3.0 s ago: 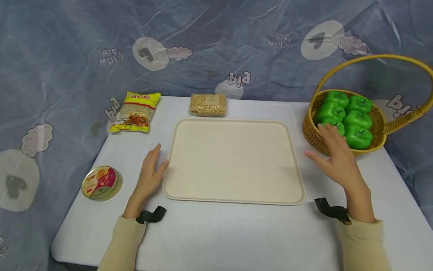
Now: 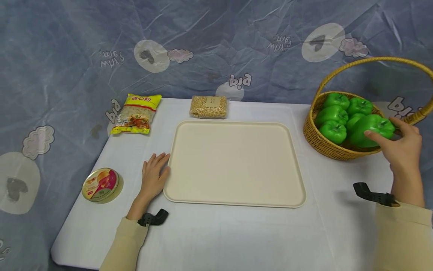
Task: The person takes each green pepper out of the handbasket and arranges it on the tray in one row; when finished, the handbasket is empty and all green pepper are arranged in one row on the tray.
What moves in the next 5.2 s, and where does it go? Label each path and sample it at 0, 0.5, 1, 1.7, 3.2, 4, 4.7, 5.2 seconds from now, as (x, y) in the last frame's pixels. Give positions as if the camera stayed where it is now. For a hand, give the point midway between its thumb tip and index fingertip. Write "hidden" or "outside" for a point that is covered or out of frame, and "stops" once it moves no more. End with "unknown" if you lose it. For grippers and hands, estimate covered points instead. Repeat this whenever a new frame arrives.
green bell pepper: (371, 131) (340, 127) (252, 135) (189, 134) (176, 140) stops
right hand: (387, 124) (350, 120) (258, 131) (192, 132) (181, 135) (250, 139) (342, 125) (356, 123)

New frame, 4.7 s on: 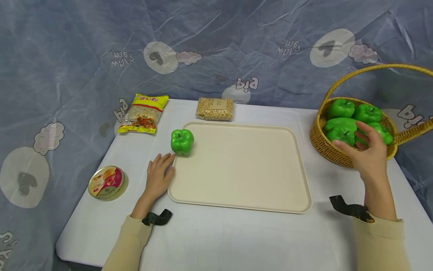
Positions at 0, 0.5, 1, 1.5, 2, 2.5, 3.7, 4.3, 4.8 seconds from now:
green bell pepper: (341, 137) (341, 137) (341, 137) (341, 137) (341, 138) (342, 137) (292, 135) (225, 141) (206, 144)
right hand: (351, 131) (366, 130) (360, 129) (354, 131) (351, 133) (353, 132) (301, 130) (231, 138) (211, 140)

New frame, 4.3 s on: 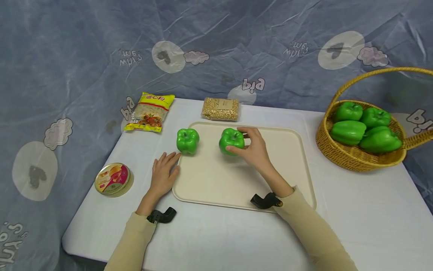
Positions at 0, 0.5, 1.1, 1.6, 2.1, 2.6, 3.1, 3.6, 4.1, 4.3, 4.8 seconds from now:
green bell pepper: (231, 142) (212, 143) stops
right hand: (237, 138) (216, 140) (212, 140) (212, 141) (218, 141) (262, 136) (348, 127) (373, 128) (367, 130) (365, 131) (360, 131)

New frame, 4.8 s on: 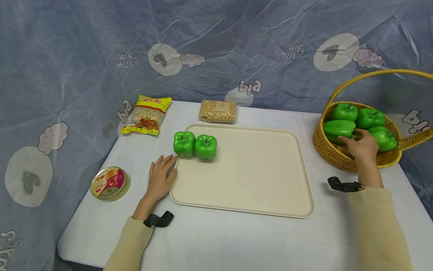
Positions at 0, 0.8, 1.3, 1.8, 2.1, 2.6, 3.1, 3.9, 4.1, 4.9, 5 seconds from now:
green bell pepper: (339, 130) (337, 130) (337, 130) (344, 129) (360, 123) (336, 136) (270, 144) (236, 147) (233, 148) (228, 148) (228, 148)
right hand: (356, 132) (352, 128) (350, 128) (359, 124) (373, 118) (345, 131) (274, 142) (238, 146) (236, 147) (230, 147) (230, 147)

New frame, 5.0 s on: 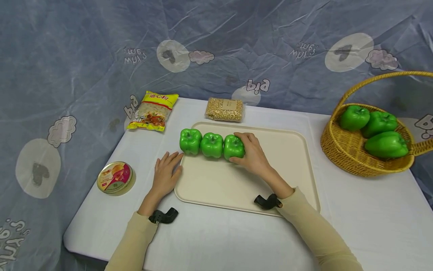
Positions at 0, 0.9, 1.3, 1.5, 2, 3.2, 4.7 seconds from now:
green bell pepper: (386, 145) (386, 145) (386, 145) (386, 145) (390, 145) (384, 143) (384, 133)
right hand: (237, 146) (302, 139) (380, 134) (412, 132) (408, 136) (399, 143) (396, 132)

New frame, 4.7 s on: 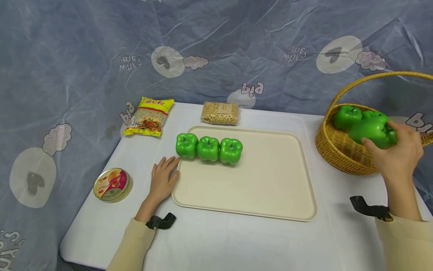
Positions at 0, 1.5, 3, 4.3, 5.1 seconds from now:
green bell pepper: (373, 132) (255, 154) stops
right hand: (386, 131) (260, 155) (278, 147) (366, 105) (354, 111)

